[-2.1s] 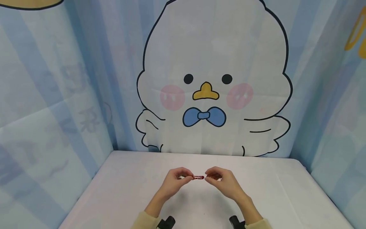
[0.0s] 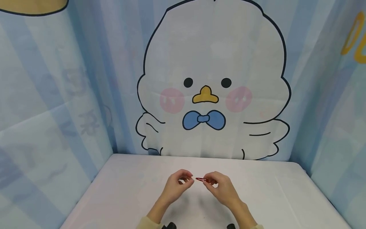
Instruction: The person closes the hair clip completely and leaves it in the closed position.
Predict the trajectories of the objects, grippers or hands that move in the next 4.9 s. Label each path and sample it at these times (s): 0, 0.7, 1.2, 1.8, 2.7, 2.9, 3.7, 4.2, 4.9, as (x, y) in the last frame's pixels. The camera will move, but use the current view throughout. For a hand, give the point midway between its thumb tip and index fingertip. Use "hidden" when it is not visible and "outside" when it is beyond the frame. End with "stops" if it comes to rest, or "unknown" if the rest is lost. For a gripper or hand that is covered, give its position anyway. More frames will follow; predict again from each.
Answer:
red hair clip: (201, 179) (211, 180) (216, 183) (224, 189) (226, 196) stops
red hair clip: hidden (176, 186) (176, 186) (176, 186) (176, 185) (176, 185) (178, 178) (182, 176) (189, 175)
left hand: (194, 177) (175, 179) (172, 182) (172, 182) (173, 183) (173, 184) (175, 178) (179, 175) (184, 174)
right hand: (205, 180) (214, 181) (219, 184) (227, 190) (229, 196) (229, 197) (232, 198) (231, 188) (224, 177)

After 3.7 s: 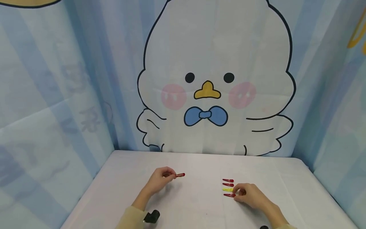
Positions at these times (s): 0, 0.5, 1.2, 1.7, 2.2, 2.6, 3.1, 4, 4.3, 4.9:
red hair clip: (180, 175) (184, 173) (191, 172) (198, 175) (202, 176) (203, 176) (202, 178) (200, 178) (200, 177) (201, 174)
left hand: (177, 175) (181, 172) (186, 172) (193, 173) (197, 174) (199, 174) (200, 177) (197, 176) (197, 175) (194, 173)
right hand: (234, 195) (233, 185) (226, 174) (219, 172) (212, 174) (208, 176) (206, 177) stops

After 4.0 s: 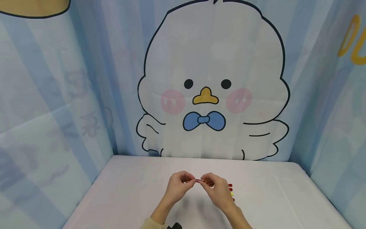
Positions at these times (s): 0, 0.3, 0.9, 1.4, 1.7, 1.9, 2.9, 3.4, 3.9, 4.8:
red hair clip: (199, 181) (199, 180) (200, 177) (206, 178) (209, 180) (211, 181) (223, 192) (226, 197) (229, 202) (228, 204)
left hand: (196, 179) (196, 179) (193, 177) (181, 175) (175, 174) (173, 174) (172, 175) (173, 177) stops
right hand: (202, 181) (202, 182) (203, 179) (209, 180) (212, 182) (214, 182) (225, 193) (229, 198) (232, 202) (231, 203)

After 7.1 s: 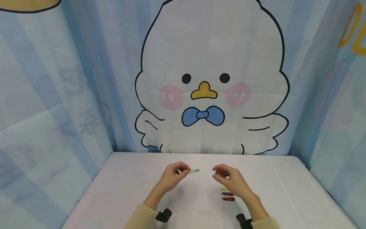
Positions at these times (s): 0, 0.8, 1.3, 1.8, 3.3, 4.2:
green hair clip: (194, 171) (201, 178) (200, 178) (199, 179) (200, 177) (212, 181)
left hand: (191, 170) (199, 175) (199, 178) (198, 177) (194, 175) (181, 173)
right hand: (214, 173) (205, 177) (205, 176) (204, 178) (203, 176) (214, 181)

